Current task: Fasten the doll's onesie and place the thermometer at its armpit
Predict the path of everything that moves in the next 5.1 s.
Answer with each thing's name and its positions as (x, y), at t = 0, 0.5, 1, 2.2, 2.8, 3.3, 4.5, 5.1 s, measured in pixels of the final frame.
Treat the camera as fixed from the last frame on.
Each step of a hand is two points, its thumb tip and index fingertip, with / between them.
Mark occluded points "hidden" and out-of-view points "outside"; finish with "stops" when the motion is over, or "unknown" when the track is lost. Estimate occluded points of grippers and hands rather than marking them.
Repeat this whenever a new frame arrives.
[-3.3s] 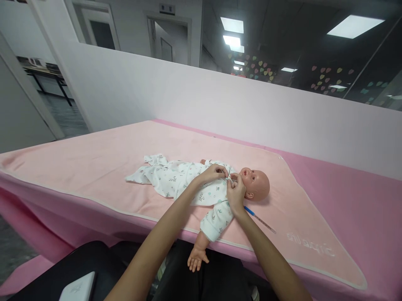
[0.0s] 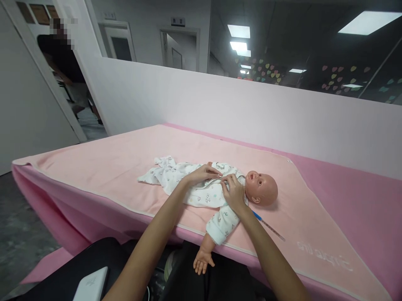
left hand: (221, 177)/(223, 177) (221, 179)/(223, 179) (221, 183)/(225, 178) (220, 181)/(224, 175) (196, 177)/(200, 173) (204, 184)/(209, 179) (202, 184)/(206, 181) (201, 183)/(204, 183)
right hand: (223, 182)/(221, 182) (224, 179)/(220, 179) (225, 179)/(221, 179) (222, 182)/(221, 180) (209, 181)/(208, 181) (211, 185)/(207, 185) (209, 181)/(210, 183) (209, 181)/(210, 183)

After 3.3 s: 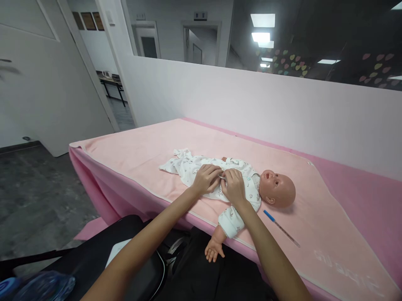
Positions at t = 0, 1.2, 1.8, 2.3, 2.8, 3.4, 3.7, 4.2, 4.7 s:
left hand: (218, 177)/(223, 174) (216, 177)/(220, 175) (215, 176)/(218, 176) (218, 177)/(219, 176) (217, 175)/(216, 176) (214, 167)/(210, 176) (214, 167)/(212, 167) (209, 168)/(211, 163) (209, 172)/(211, 166)
right hand: (224, 179)/(221, 179) (223, 176)/(223, 177) (223, 175)/(223, 177) (224, 175)/(224, 177) (226, 174)/(224, 176) (230, 175)/(228, 175) stops

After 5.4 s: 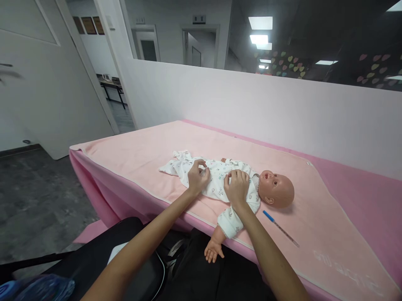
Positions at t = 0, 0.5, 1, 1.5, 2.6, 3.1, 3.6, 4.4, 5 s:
left hand: (206, 170)/(205, 165) (208, 173)/(212, 169) (210, 173)/(213, 171) (209, 169)/(208, 167) (202, 172)/(202, 163) (202, 172)/(203, 165) unknown
right hand: (229, 175)/(229, 177) (229, 175)/(229, 177) (229, 176)/(229, 177) (229, 175)/(228, 177) (229, 176)/(228, 177) (229, 176)/(228, 178) (229, 176)/(228, 177) (228, 176)/(228, 177) (284, 231)/(287, 227)

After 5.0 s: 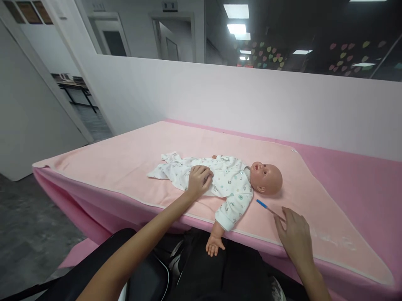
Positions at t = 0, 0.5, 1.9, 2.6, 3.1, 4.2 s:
thermometer with blue cap: (273, 212) (286, 208) (274, 168) (303, 172) (279, 215) (277, 214)
left hand: (209, 176)/(213, 178) (209, 175)/(212, 178) (209, 175)/(212, 178) (209, 175)/(212, 177) (235, 176)/(240, 171) (238, 176)/(239, 174)
right hand: (277, 215)/(279, 211) (287, 204)/(286, 207) (262, 163)/(261, 177) (279, 174)/(269, 181) (282, 215)/(268, 207) (231, 172)/(233, 165)

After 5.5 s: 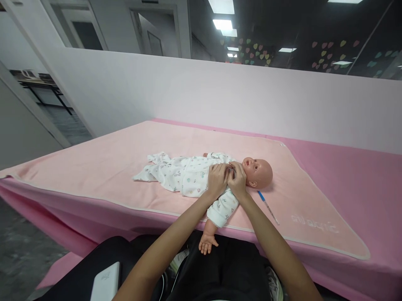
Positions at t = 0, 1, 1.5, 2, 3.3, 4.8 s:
left hand: (229, 170)/(231, 170) (228, 169)/(230, 169) (230, 170)/(232, 168) (220, 170)/(224, 165) (214, 170)/(216, 170) (200, 174)/(203, 173)
right hand: (233, 171)/(227, 163) (235, 169)/(228, 164) (235, 170)/(228, 164) (233, 171)/(224, 167) (221, 171)/(218, 168) (220, 172)/(218, 173)

